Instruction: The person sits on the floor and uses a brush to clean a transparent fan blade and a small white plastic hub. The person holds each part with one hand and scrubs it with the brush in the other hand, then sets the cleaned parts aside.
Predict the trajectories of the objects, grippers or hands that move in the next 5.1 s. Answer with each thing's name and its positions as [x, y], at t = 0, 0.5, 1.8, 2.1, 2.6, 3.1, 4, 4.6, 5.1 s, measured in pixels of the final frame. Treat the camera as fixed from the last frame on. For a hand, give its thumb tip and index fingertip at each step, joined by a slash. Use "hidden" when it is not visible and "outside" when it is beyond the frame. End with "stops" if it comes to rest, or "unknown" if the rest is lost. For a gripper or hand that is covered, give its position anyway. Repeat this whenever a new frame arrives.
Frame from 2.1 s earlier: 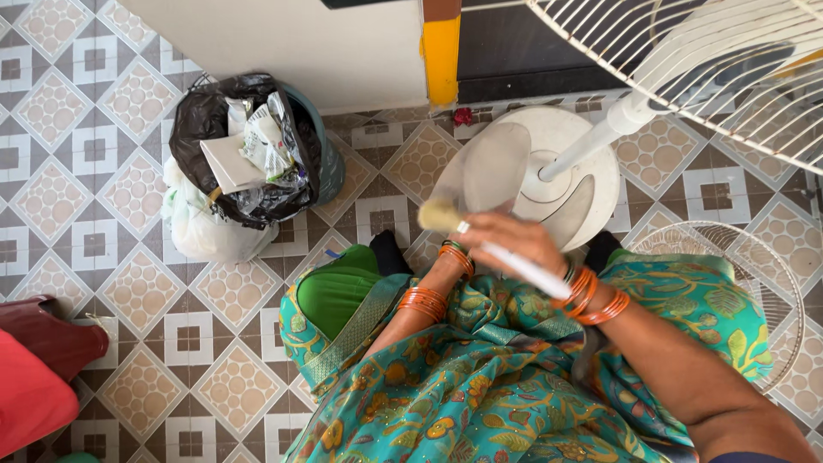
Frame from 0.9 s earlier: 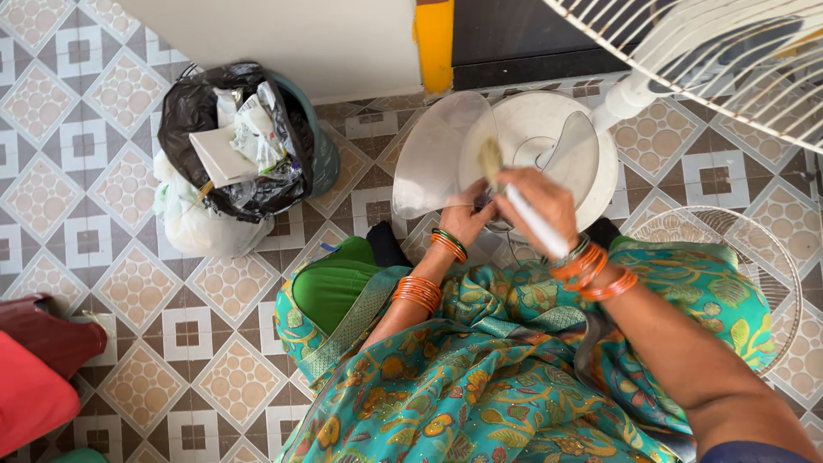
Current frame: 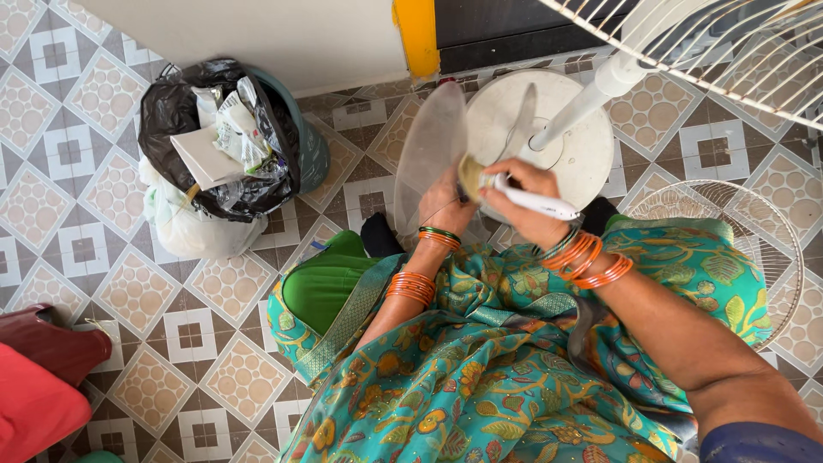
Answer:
white-handled paint brush: [517, 195] [556, 145] [504, 221] [535, 166] [486, 204] [491, 203] [500, 213] [520, 165] [492, 193]
transparent fan blade: [465, 188] [484, 185] [481, 183] [483, 187] [478, 190] [490, 198] [477, 190] [496, 201] [492, 198]
left hand: [480, 196]/[462, 155] [494, 193]/[474, 154] [493, 194]/[477, 160] [493, 195]/[473, 163] [492, 202]/[480, 167] [498, 214]/[491, 194] [482, 204]/[472, 184] [502, 216]/[491, 181] [500, 221]/[492, 194]
right hand: [484, 192]/[489, 174] [523, 141]/[527, 127] [480, 217]/[475, 194] [509, 164]/[515, 137] [465, 209]/[464, 180] [467, 211]/[467, 178] [477, 211]/[477, 187] [496, 170]/[501, 138] [473, 198]/[471, 170]

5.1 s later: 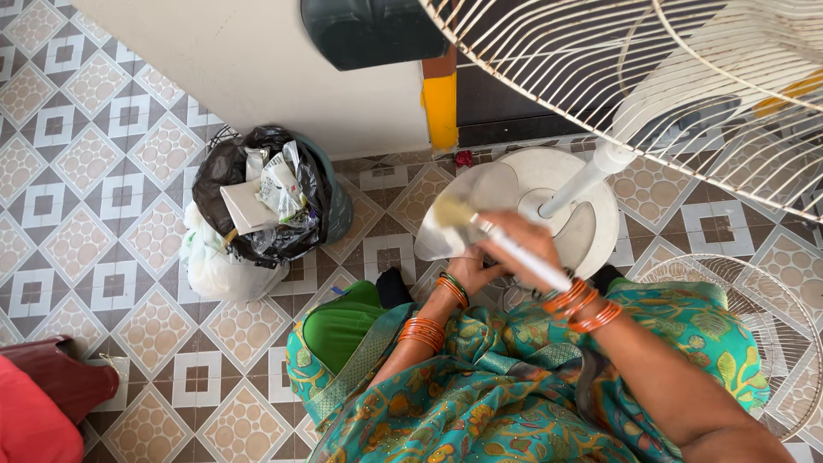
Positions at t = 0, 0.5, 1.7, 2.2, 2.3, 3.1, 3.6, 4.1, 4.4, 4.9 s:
white-handled paint brush: [502, 240] [507, 257] [525, 222] [518, 251] [542, 227] [578, 195] [541, 206] [575, 203] [523, 247] [554, 211]
transparent fan blade: [502, 251] [495, 249] [483, 235] [468, 230] [466, 231] [478, 221] [483, 242] [487, 240] [481, 244] [493, 251]
left hand: [508, 272]/[501, 247] [500, 266]/[495, 238] [493, 248]/[475, 220] [470, 237]/[452, 206] [473, 234]/[452, 205] [482, 238]/[470, 242] [501, 266]/[485, 227] [500, 255]/[476, 243] [491, 253]/[476, 239] [506, 258]/[495, 225]
right hand: [484, 244]/[484, 219] [486, 252]/[489, 227] [500, 223]/[505, 201] [494, 247]/[498, 234] [511, 224]/[514, 217] [549, 196]/[551, 191] [531, 214]/[531, 204] [543, 206]/[545, 188] [495, 253]/[496, 232] [526, 214]/[528, 191]

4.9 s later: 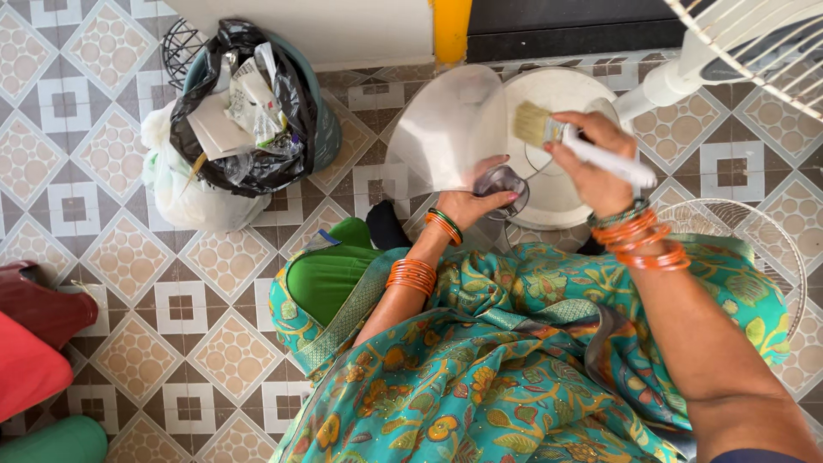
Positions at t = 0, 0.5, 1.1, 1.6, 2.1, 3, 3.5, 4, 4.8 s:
white-handled paint brush: [581, 148] [524, 190] [495, 230] [540, 171] [521, 175] [549, 164] [487, 228] [528, 215] [557, 167]
transparent fan blade: [499, 190] [487, 192] [502, 202] [507, 211] [509, 215] [504, 216] [506, 209] [505, 204] [515, 218]
left hand: [513, 199]/[503, 161] [506, 207]/[493, 156] [504, 200]/[515, 168] [517, 223]/[510, 181] [517, 229]/[513, 188] [515, 227]/[511, 179] [506, 200]/[515, 170] [515, 211]/[507, 175] [522, 226]/[518, 183]
right hand: [546, 151]/[553, 123] [500, 191]/[494, 170] [476, 227]/[470, 205] [512, 173]/[520, 141] [502, 181]/[504, 157] [524, 161]/[529, 137] [472, 228]/[465, 204] [501, 209]/[502, 187] [526, 165]/[537, 136]

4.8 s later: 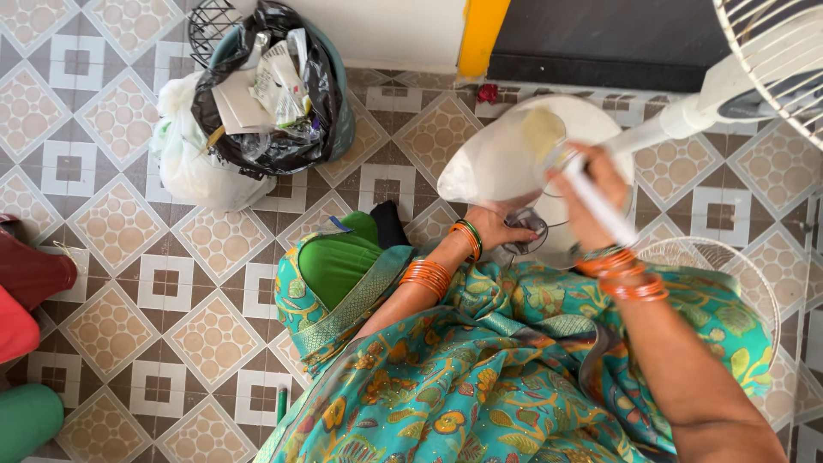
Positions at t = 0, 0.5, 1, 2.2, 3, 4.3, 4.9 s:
white-handled paint brush: [579, 181] [558, 174] [523, 223] [566, 180] [573, 181] [568, 194] [589, 188]
transparent fan blade: [522, 229] [520, 225] [514, 211] [513, 202] [506, 187] [505, 192] [500, 187]
left hand: [529, 237]/[530, 195] [526, 237]/[527, 199] [519, 230]/[522, 195] [522, 211]/[510, 171] [519, 204]/[502, 154] [493, 167]/[509, 166] [470, 154]/[500, 153]
right hand: [549, 176]/[564, 150] [534, 177]/[545, 148] [503, 219]/[505, 197] [545, 175]/[552, 156] [546, 177]/[555, 163] [534, 182]/[538, 180] [557, 188]/[561, 173]

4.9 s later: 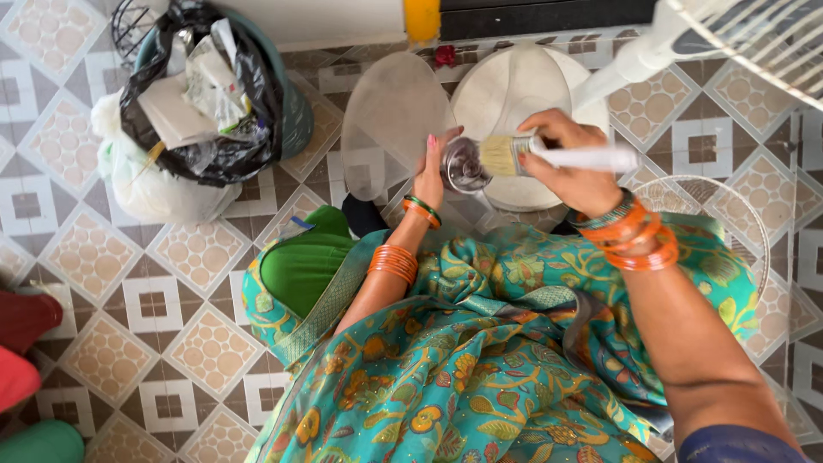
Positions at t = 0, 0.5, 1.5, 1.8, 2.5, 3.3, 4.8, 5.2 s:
white-handled paint brush: [553, 157] [503, 195] [552, 164] [539, 159] [531, 162] [581, 167] [518, 192] [537, 183]
left hand: [429, 135]/[462, 129] [412, 133]/[442, 124] [439, 135]/[459, 130] [431, 134]/[458, 130] [438, 135]/[465, 131] [436, 137]/[473, 138] [420, 135]/[452, 127] [420, 134]/[451, 125]
right hand: [520, 161]/[522, 144] [495, 204]/[482, 188] [523, 171]/[525, 153] [514, 159]/[519, 141] [507, 162]/[509, 144] [539, 160]/[546, 151] [499, 188]/[500, 173] [509, 174]/[512, 165]

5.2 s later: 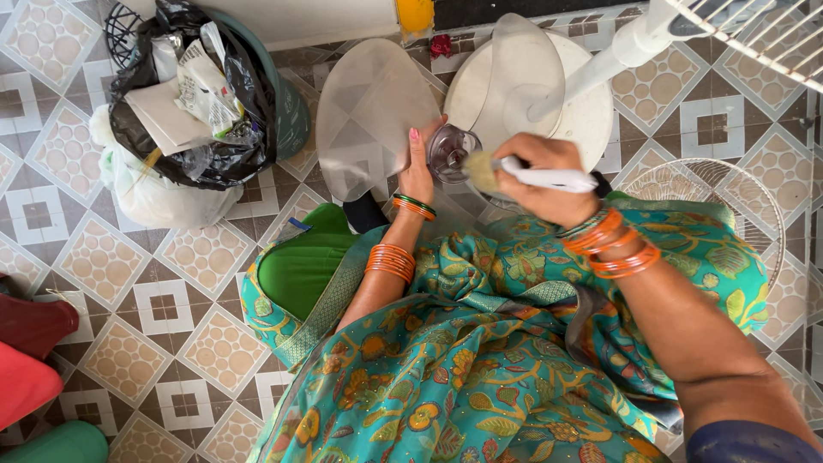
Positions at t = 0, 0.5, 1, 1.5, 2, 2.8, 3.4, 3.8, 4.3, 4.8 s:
white-handled paint brush: [527, 176] [516, 183] [501, 182] [510, 147] [548, 156] [585, 139] [581, 135] [533, 147] [540, 153] [539, 151]
transparent fan blade: [454, 153] [456, 155] [456, 154] [454, 151] [449, 145] [457, 125] [439, 129] [438, 125] [456, 120] [457, 123]
left hand: [411, 131]/[443, 120] [414, 132]/[444, 121] [421, 133]/[444, 121] [451, 140]/[442, 123] [463, 149]/[454, 114] [466, 170]/[409, 109] [451, 158]/[427, 144] [448, 153]/[409, 128] [481, 170]/[458, 155] [486, 177]/[462, 163]
right hand: [499, 168]/[501, 159] [495, 179]/[499, 169] [489, 182]/[495, 173] [500, 155]/[505, 148] [550, 105]/[502, 108] [567, 126]/[542, 118] [542, 127]/[534, 115] [507, 131]/[504, 127] [516, 136]/[515, 131] [517, 135]/[515, 130]

